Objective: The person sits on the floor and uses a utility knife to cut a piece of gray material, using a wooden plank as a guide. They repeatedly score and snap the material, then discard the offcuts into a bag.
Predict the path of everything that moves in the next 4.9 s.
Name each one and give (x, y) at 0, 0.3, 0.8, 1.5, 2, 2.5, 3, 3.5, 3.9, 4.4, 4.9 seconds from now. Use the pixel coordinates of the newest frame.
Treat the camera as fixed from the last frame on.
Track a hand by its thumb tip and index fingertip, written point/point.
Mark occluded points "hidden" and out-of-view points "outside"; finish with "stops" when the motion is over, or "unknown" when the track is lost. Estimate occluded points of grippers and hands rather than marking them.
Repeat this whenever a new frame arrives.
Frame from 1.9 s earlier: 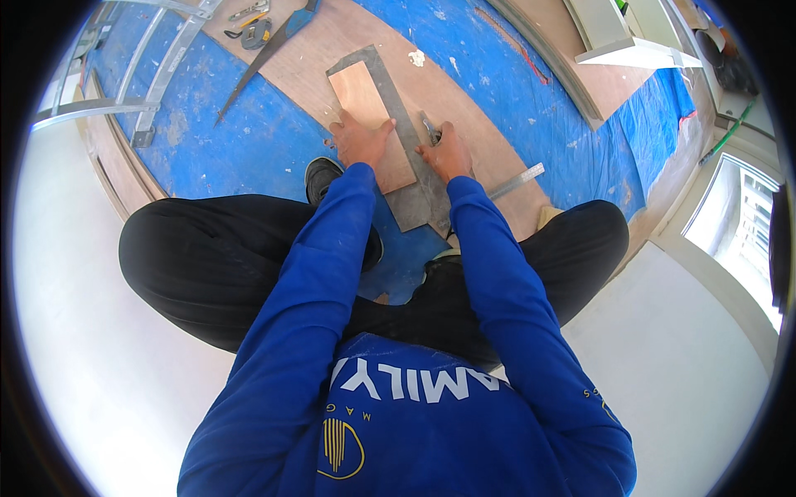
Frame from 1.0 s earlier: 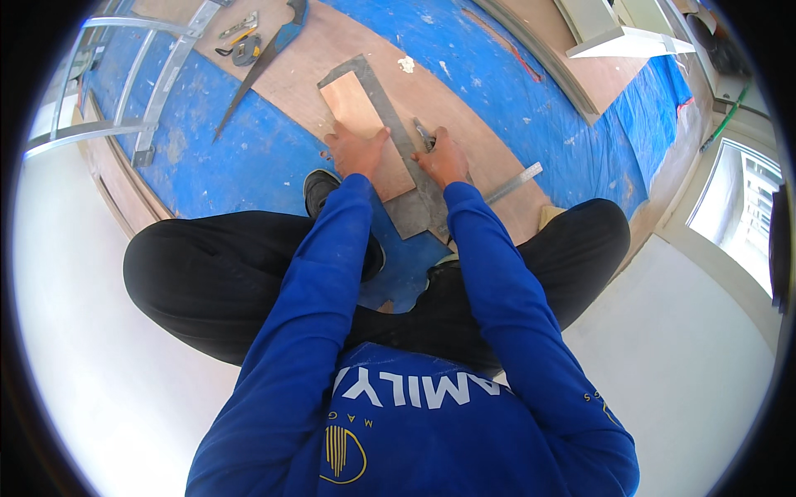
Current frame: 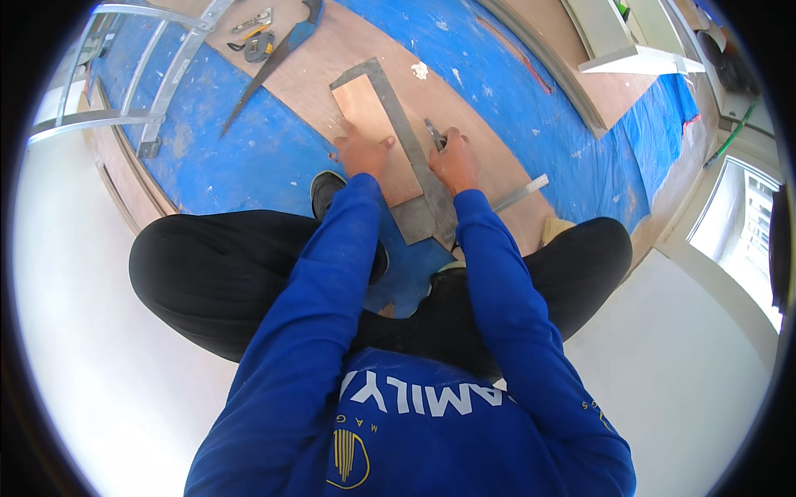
wooden plank: (378, 139) (360, 130) (339, 123) (335, 124) (339, 130) (344, 128) (342, 129) (343, 155) (303, 141) (312, 109) (312, 109)
utility knife: (437, 138) (408, 126) (397, 113) (402, 132) (427, 179) (398, 117) (408, 145) (458, 152) (447, 151) (434, 153) (495, 134)
gray laminate sheet: (412, 144) (412, 144) (412, 144) (412, 144) (412, 144) (412, 144) (412, 144) (412, 144) (412, 144) (391, 149) (423, 139)
left hand: (390, 142)/(340, 122) (394, 146)/(347, 109) (388, 156)/(348, 110) (392, 153)/(350, 110) (396, 160)/(352, 111) (387, 156)/(350, 113) (394, 156)/(350, 111) (402, 150)/(350, 111) (362, 126)/(304, 104) (384, 158)/(364, 166) (411, 110)/(407, 85)
right hand: (430, 148)/(445, 139) (405, 142)/(419, 134) (394, 137)/(404, 122) (405, 143)/(413, 135) (426, 181)/(435, 173) (399, 134)/(409, 121) (410, 160)/(420, 151) (449, 165)/(462, 164) (436, 164)/(445, 164) (418, 172)/(434, 166) (463, 141)/(478, 138)

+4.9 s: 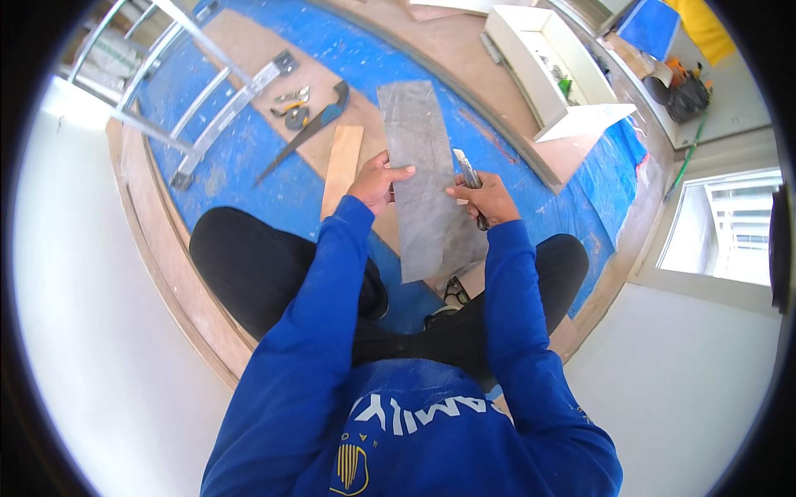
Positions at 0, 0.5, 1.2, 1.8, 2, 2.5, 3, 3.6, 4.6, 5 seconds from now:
utility knife: (471, 184) (500, 181) (492, 172) (487, 171) (492, 167) (502, 171) (498, 168) (463, 182) (507, 173) (582, 178)
gray laminate sheet: (424, 180) (507, 184) (509, 155) (488, 161) (492, 159) (506, 165) (495, 156) (465, 151) (411, 106) (411, 111)
gray and white laminate strip: hidden hidden hidden hidden hidden hidden hidden hidden (470, 187) (530, 186)
left hand: (415, 167)/(412, 154) (433, 156)/(440, 145) (435, 158)/(438, 146) (431, 161)/(436, 149) (436, 165)/(439, 154) (442, 169)/(448, 160) (441, 162)/(444, 160) (405, 124)/(406, 110) (373, 102)/(371, 106) (372, 99)/(370, 105)
right hand: (450, 189)/(460, 189) (471, 189)/(487, 193) (469, 185)/(472, 179) (462, 173)/(469, 177) (467, 169)/(471, 172) (478, 172)/(473, 169) (473, 169)/(474, 161) (440, 184)/(451, 185) (482, 165)/(481, 166) (562, 162)/(557, 165)

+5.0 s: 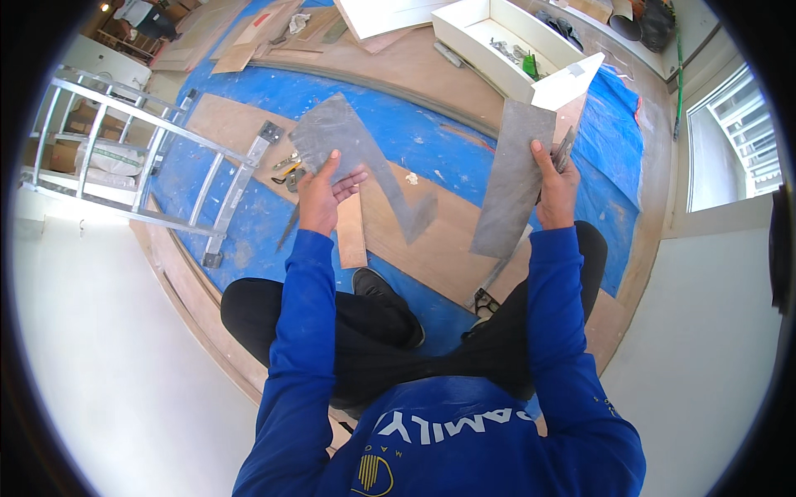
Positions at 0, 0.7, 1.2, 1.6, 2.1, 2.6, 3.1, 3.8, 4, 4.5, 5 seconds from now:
wooden plank: (351, 226) (351, 226) (351, 226) (351, 226) (351, 226) (351, 226) (351, 226) (351, 226) (351, 226) (343, 218) (303, 188)
utility knife: (562, 152) (492, 172) (496, 168) (514, 167) (531, 167) (483, 175) (482, 173) (546, 167) (484, 189) (508, 215) hidden
gray laminate sheet: (363, 155) (416, 177) stops
gray and white laminate strip: (512, 180) (450, 218) (430, 211) (430, 211) (405, 205) (428, 233) (432, 228) (482, 184) (446, 221) (459, 246) (449, 250)
left hand: (337, 152)/(341, 156) (447, 220)/(450, 205) (427, 197)/(433, 182) (428, 204)/(435, 188) (402, 180)/(416, 178) (397, 165)/(430, 179) (420, 181)/(422, 187) (375, 238)/(372, 226) (348, 230)/(322, 211) (373, 236)/(331, 230) (366, 199)/(357, 203)
right hand: (534, 144)/(533, 149) (472, 166)/(474, 170) (482, 154)/(483, 168) (497, 149)/(496, 160) (513, 148)/(515, 163) (453, 178)/(458, 183) (455, 174)/(461, 181) (525, 151)/(526, 161) (467, 182)/(475, 191) (500, 229)/(510, 221) (468, 225)/(480, 205)

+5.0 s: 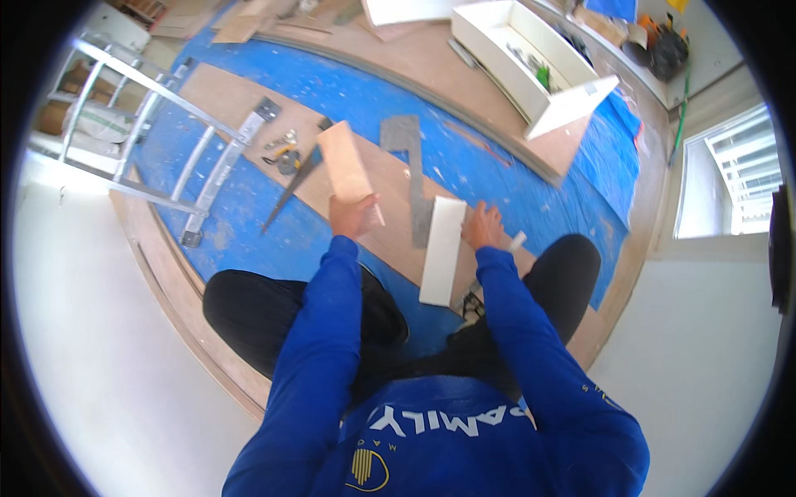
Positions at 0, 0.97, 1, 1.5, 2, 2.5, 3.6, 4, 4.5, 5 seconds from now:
wooden plank: (350, 176) (415, 115) (427, 121) (445, 157) (477, 174) (509, 219) (540, 241) (552, 255) (481, 249) (469, 250)
gray and white laminate strip: (443, 250) (526, 188) (513, 178) (482, 168) (478, 171) (467, 209) hidden hidden hidden hidden
left hand: (368, 189)/(356, 192) (405, 135)/(409, 113) (410, 137)/(419, 118) (464, 190)/(461, 155) (469, 199)/(464, 162) (417, 226)/(470, 232) (436, 211)/(483, 233) (437, 219)/(483, 247) (461, 220)/(492, 241) (462, 217)/(494, 240)
right hand: (465, 227)/(479, 208) (582, 121)/(567, 112) (572, 112)/(557, 106) (529, 92)/(533, 80) (530, 94)/(542, 84) (542, 210)/(472, 122) (499, 175)/(508, 160) (522, 170)/(520, 159) (514, 158)/(511, 159) (495, 165)/(495, 181)

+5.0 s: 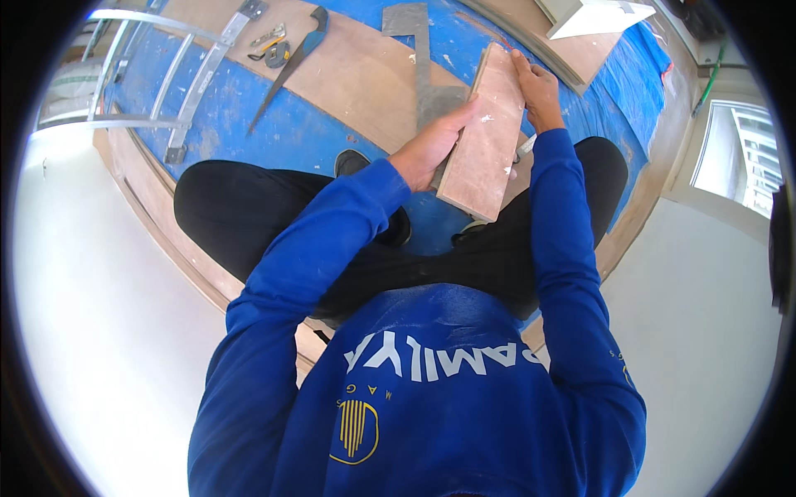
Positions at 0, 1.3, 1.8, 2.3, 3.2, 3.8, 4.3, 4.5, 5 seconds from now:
wooden plank: (485, 133) (485, 130) (488, 109) (523, 103) (503, 89) (497, 114) (486, 113) stops
left hand: (477, 96)/(513, 128) (488, 141)/(511, 139) (480, 135)/(511, 122) (495, 142)/(507, 130) (481, 130)/(482, 105) (478, 135)/(478, 120) (475, 115)/(477, 102) (474, 114)/(475, 98) (477, 114)/(475, 94)
right hand: (513, 52)/(512, 71) (531, 51)/(523, 64) (540, 47)/(514, 36) (570, 65)/(542, 43) (535, 85)/(526, 50) (521, 68)/(518, 58) (518, 65)/(516, 61) (517, 61)/(516, 58) (522, 58)/(521, 59)

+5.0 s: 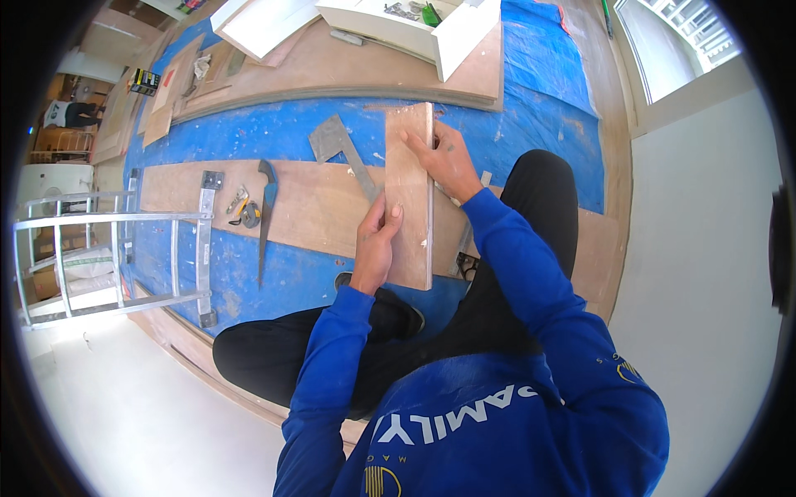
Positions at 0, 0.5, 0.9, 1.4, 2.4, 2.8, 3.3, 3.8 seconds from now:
wooden plank: (409, 196) (413, 196) (424, 176) (422, 171) (443, 168) (445, 163) (394, 204) (406, 243)
left hand: (398, 207)/(395, 187) (406, 205)/(397, 183) (434, 242)/(401, 189) (436, 250)/(390, 192) (401, 222)/(403, 193) (413, 231)/(408, 192) (396, 205)/(394, 188) (414, 221)/(402, 193)
right hand: (406, 135)/(410, 132) (411, 129)/(412, 130) (434, 110)/(431, 108) (434, 105)/(430, 105) (445, 104)/(437, 105) (444, 105)/(437, 104) (389, 146)/(381, 139) (375, 186)/(363, 143)

